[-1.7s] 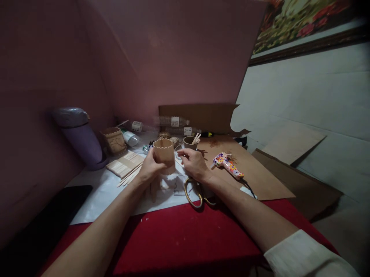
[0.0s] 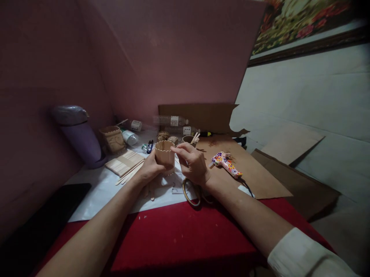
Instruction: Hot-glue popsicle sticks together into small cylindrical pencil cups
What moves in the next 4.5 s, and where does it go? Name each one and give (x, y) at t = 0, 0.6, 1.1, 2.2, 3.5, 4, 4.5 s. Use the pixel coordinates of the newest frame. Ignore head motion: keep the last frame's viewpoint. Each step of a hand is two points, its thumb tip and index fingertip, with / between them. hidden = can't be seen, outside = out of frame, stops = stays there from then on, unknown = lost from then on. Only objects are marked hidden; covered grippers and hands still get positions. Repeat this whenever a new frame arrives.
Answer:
left hand: (172, 167)/(167, 151) (172, 167)/(167, 151) (172, 167)/(168, 151) (172, 162)/(165, 149) (168, 154)/(168, 145) (177, 161)/(171, 150) (175, 165)/(169, 150)
right hand: (180, 156)/(168, 150) (179, 158)/(166, 151) (178, 157)/(166, 152) (183, 150)/(173, 141) (165, 170)/(168, 142) (171, 167)/(169, 133) (182, 145)/(179, 133)

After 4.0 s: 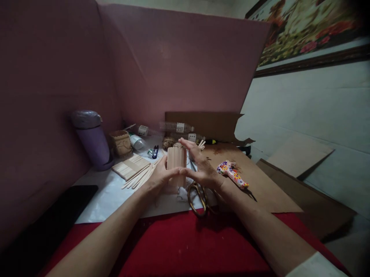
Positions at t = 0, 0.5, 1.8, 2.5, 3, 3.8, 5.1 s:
popsicle-stick-covered plastic cup: (176, 163) (174, 163) (176, 159) (170, 162) (150, 150) (145, 151) (164, 159)
wooden popsicle stick: hidden hidden hidden hidden hidden (159, 176) (182, 152)
left hand: (184, 168)/(177, 156) (182, 171)/(175, 156) (177, 160)/(177, 150) (167, 154)/(177, 151) (142, 139)/(153, 139) (136, 138)/(147, 138) (163, 149)/(168, 150)
right hand: (179, 173)/(178, 139) (190, 152)/(186, 140) (168, 172)/(179, 147) (178, 159)/(176, 154) (188, 160)/(185, 163) (159, 181)/(156, 180) (181, 145)/(181, 133)

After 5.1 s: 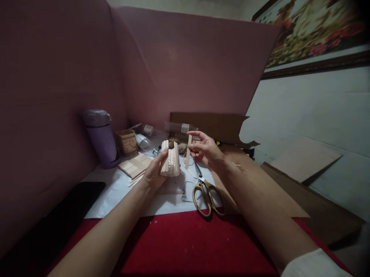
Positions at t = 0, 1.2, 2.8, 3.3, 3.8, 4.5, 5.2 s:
popsicle-stick-covered plastic cup: (170, 158) (181, 166) (167, 157) (160, 154) (153, 151) (176, 161) (174, 161)
wooden popsicle stick: (188, 152) (187, 168) (173, 156) hidden hidden hidden hidden
wooden popsicle stick: hidden hidden hidden hidden (178, 158) (182, 156) (180, 166)
left hand: (170, 149)/(174, 150) (187, 162)/(186, 158) (174, 152)/(170, 150) unknown
right hand: (188, 145)/(188, 133) (184, 147)/(185, 149) (172, 166)/(170, 159) (165, 178)/(165, 172) (177, 160)/(175, 152) (183, 151)/(182, 139) (180, 154)/(177, 147)

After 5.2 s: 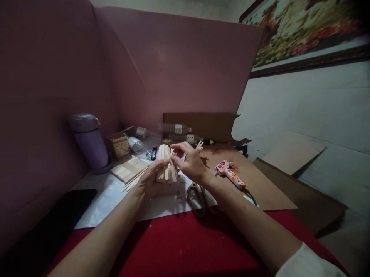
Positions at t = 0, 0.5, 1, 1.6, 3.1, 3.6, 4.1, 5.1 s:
popsicle-stick-covered plastic cup: (166, 164) (160, 163) (158, 159) (164, 162) (142, 154) (145, 155) (150, 155) (157, 158)
wooden popsicle stick: (173, 168) (164, 159) (165, 158) (169, 163) (165, 191) stops
wooden popsicle stick: hidden hidden hidden hidden (162, 156) (164, 158) (171, 151) (161, 156)
left hand: (170, 161)/(173, 159) (161, 157)/(162, 154) (163, 154)/(161, 152) (172, 158)/(169, 155) (148, 149)/(140, 149) (150, 150)/(147, 150) (152, 150)/(152, 150) (160, 155)/(162, 152)
right hand: (173, 156)/(169, 150) (168, 161)/(165, 159) (171, 161)/(169, 157) (173, 158)/(169, 158) (175, 174)/(170, 175) (170, 170)/(170, 166) (174, 159)/(171, 160) (162, 158)/(162, 157)

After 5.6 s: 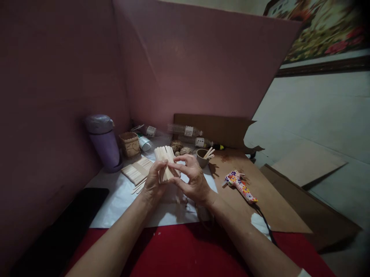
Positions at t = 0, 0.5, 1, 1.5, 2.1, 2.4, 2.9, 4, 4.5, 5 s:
right hand: (170, 178)/(166, 165) (172, 179)/(169, 166) (173, 178)/(170, 167) (172, 178)/(169, 166) (174, 175)/(170, 169) (174, 176)/(170, 169) (179, 174)/(173, 172) (175, 178)/(172, 174) (176, 180)/(171, 174) (172, 183)/(170, 175)

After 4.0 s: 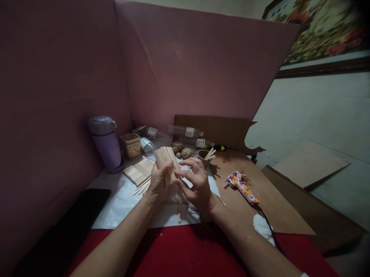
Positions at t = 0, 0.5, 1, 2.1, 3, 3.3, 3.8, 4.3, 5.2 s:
left hand: (173, 161)/(169, 156) (172, 164)/(176, 160) stops

